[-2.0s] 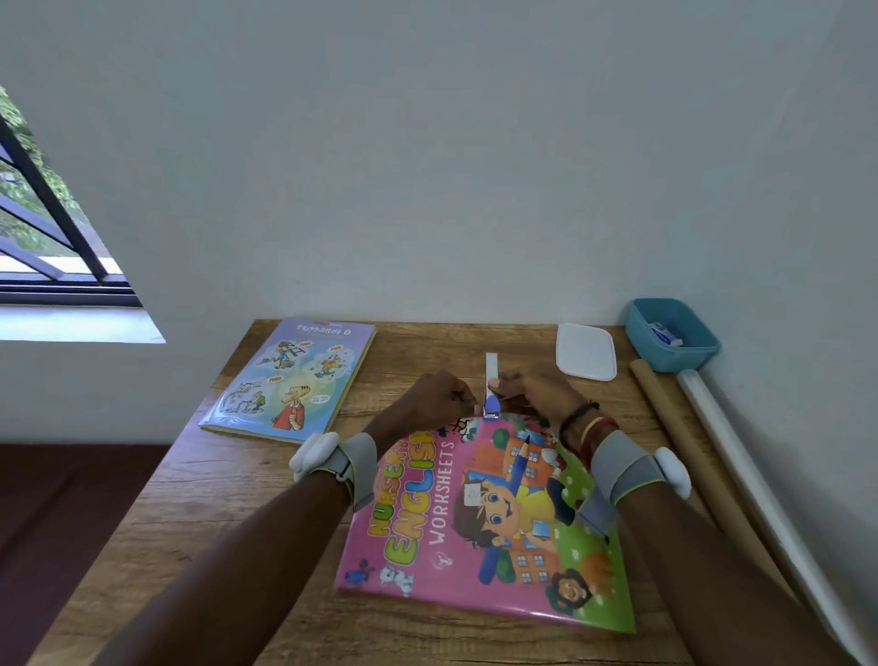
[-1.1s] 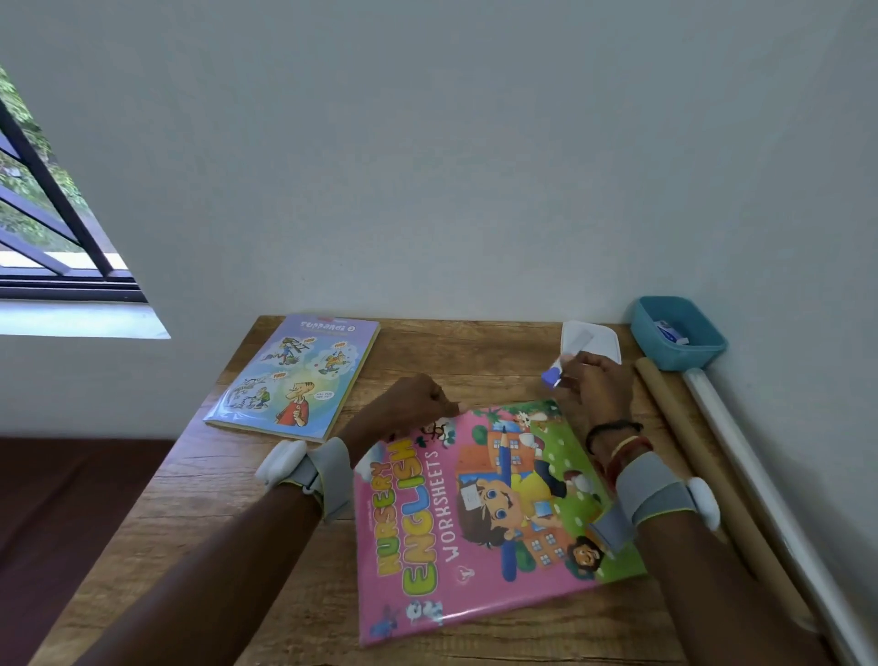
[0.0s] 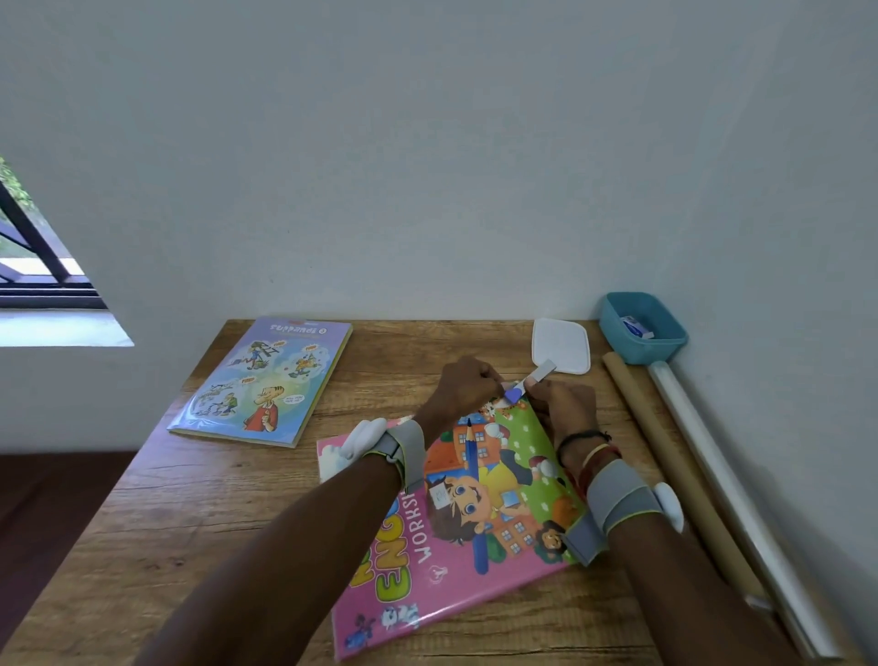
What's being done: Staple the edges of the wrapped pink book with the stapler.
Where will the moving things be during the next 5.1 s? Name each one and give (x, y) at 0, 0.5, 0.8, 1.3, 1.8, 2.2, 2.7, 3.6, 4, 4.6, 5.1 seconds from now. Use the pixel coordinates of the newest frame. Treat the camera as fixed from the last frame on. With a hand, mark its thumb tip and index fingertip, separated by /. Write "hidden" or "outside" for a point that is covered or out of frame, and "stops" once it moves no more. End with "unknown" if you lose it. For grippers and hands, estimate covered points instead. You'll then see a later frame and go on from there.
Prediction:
pink worksheets book: (446, 511) (440, 498) (437, 493) (435, 500) (440, 501) (373, 468) (472, 487) (476, 513) (462, 513) (463, 523) (467, 520)
small blue and silver stapler: (528, 382) (527, 403) (545, 412) (580, 409) (507, 428) (486, 397) (548, 360) (473, 327) (417, 344) (389, 382) (380, 390)
left hand: (496, 386)/(495, 388) (470, 376)/(460, 391) (464, 370)/(455, 385) (458, 379)/(456, 388) (474, 377)/(448, 388) (428, 317)/(399, 326) (513, 324)/(467, 335) (418, 377)/(410, 400) (386, 372)/(384, 411) (361, 380)/(366, 400) (355, 377)/(358, 394)
right hand: (521, 382)/(522, 390) (524, 403)/(524, 411) (541, 413)/(544, 422) (575, 408)/(575, 412) (518, 435)/(501, 436) (460, 378)/(449, 409) (508, 386)/(513, 388) (454, 328)/(461, 346) (407, 349)/(421, 366) (374, 364)/(376, 380) (360, 382)/(373, 385)

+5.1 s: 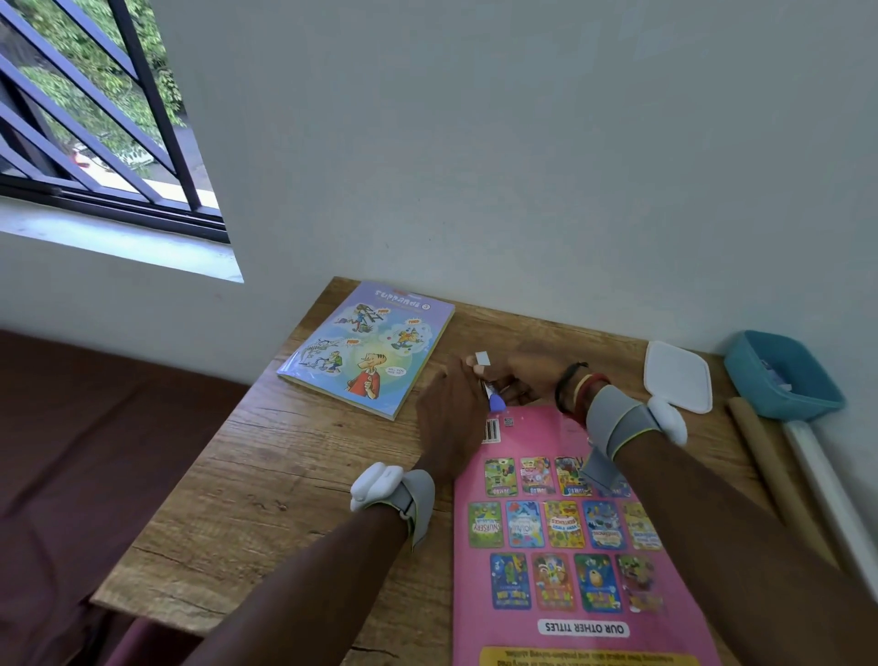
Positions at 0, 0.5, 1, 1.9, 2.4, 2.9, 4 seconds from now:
pink worksheets book: (562, 541) (563, 550) (560, 548) (554, 542) (553, 545) (538, 512) (537, 524)
small blue and silver stapler: (490, 383) (482, 393) (501, 389) (626, 381) (626, 399) (641, 389) (568, 409)
left hand: (466, 364)/(464, 381) (451, 346)/(463, 385) (468, 351)/(468, 386) (597, 396)/(569, 423) (600, 408)/(585, 417) (520, 376)/(506, 390) (553, 406)/(532, 421)
right hand: (471, 370)/(484, 376) (475, 392)/(473, 397) (492, 389)/(498, 390) (616, 378)/(626, 383) (621, 396)/(619, 398) (635, 377)/(635, 383) (559, 400)/(564, 413)

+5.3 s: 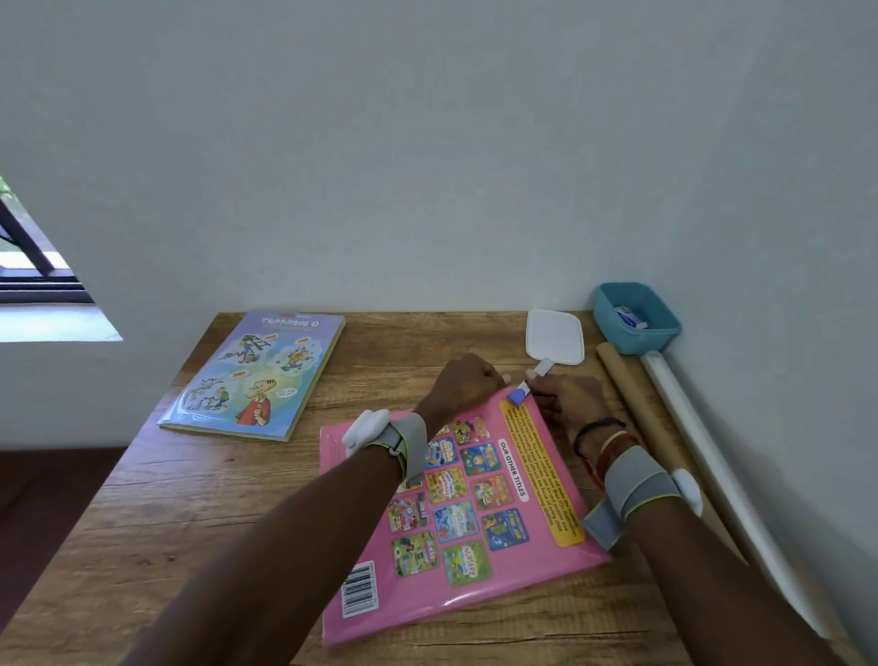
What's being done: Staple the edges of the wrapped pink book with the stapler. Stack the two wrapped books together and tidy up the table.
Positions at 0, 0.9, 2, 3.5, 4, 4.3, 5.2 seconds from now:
pink worksheets book: (460, 501) (438, 479) (431, 480) (456, 426) (426, 424) (423, 432) (423, 432)
small blue and silver stapler: (530, 382) (541, 401) (579, 391) hidden (589, 405) stops
light blue cartoon book: (257, 372) (257, 372) (257, 372) (257, 372) (257, 372) (271, 377) (364, 370)
left hand: (510, 379)/(503, 391) (467, 353)/(463, 374) (472, 373)/(445, 367) (484, 267)/(470, 309) (271, 353)/(239, 358) (265, 381)/(209, 373) (336, 353)/(344, 366)
right hand: (524, 374)/(524, 382) (533, 395)/(538, 403) (577, 397)/(588, 403) (507, 358)/(504, 357) (482, 391)/(485, 388) (301, 394)/(313, 390) (411, 390)/(439, 369)

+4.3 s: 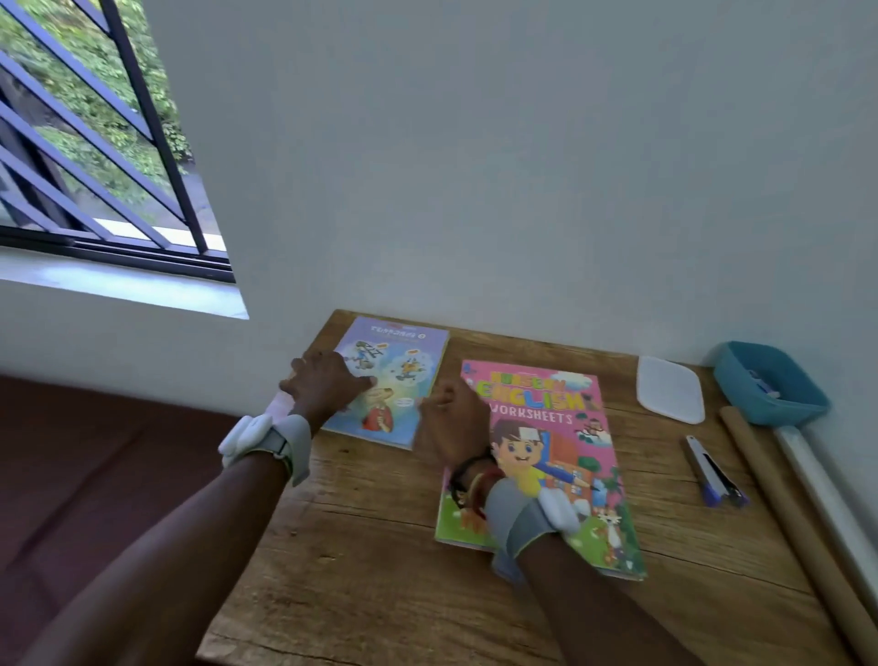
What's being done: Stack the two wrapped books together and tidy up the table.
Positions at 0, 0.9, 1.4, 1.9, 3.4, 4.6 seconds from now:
pink worksheets book: (538, 456) (538, 456) (538, 456) (532, 460) (385, 380) (366, 383)
light blue cartoon book: (384, 379) (486, 391) (532, 439) (523, 443) (384, 373) (372, 372)
left hand: (379, 381)/(329, 365) (463, 369)/(462, 382) (504, 430)/(481, 398) (489, 439)/(470, 407) (347, 394)/(332, 385) (714, 458)/(714, 428)
right hand: (421, 402)/(431, 400) (531, 419)/(559, 403) (576, 462)/(604, 444) (549, 480)/(574, 457) (401, 402)/(415, 399) (714, 494)/(723, 487)

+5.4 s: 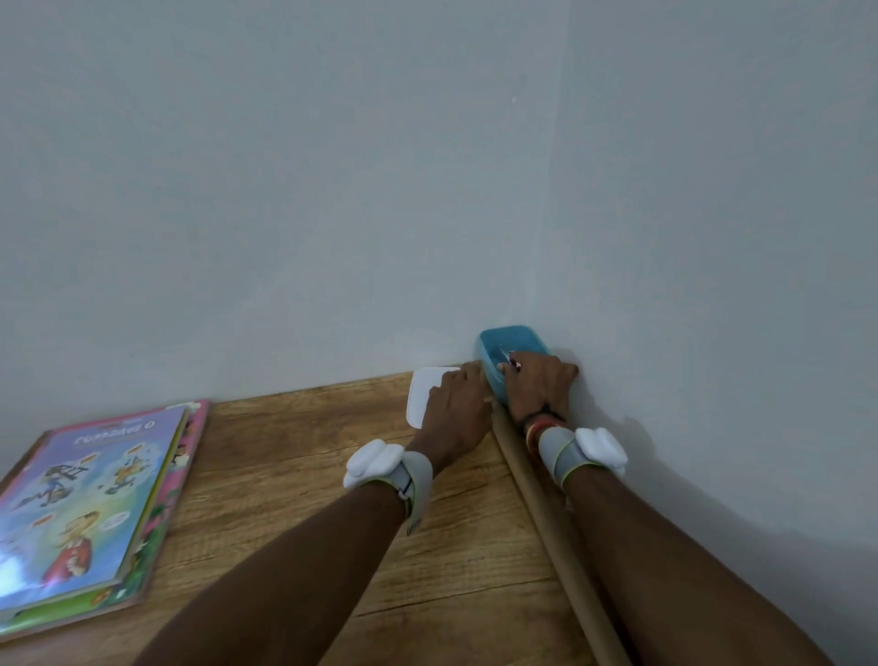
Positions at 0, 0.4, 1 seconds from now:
white plastic lid: (429, 393) (416, 397) (503, 306)
left hand: (491, 402)/(480, 375) (449, 412)/(449, 403) (496, 346)/(502, 345)
right hand: (506, 358)/(509, 363) (493, 354)/(501, 382) (484, 314)/(504, 330)

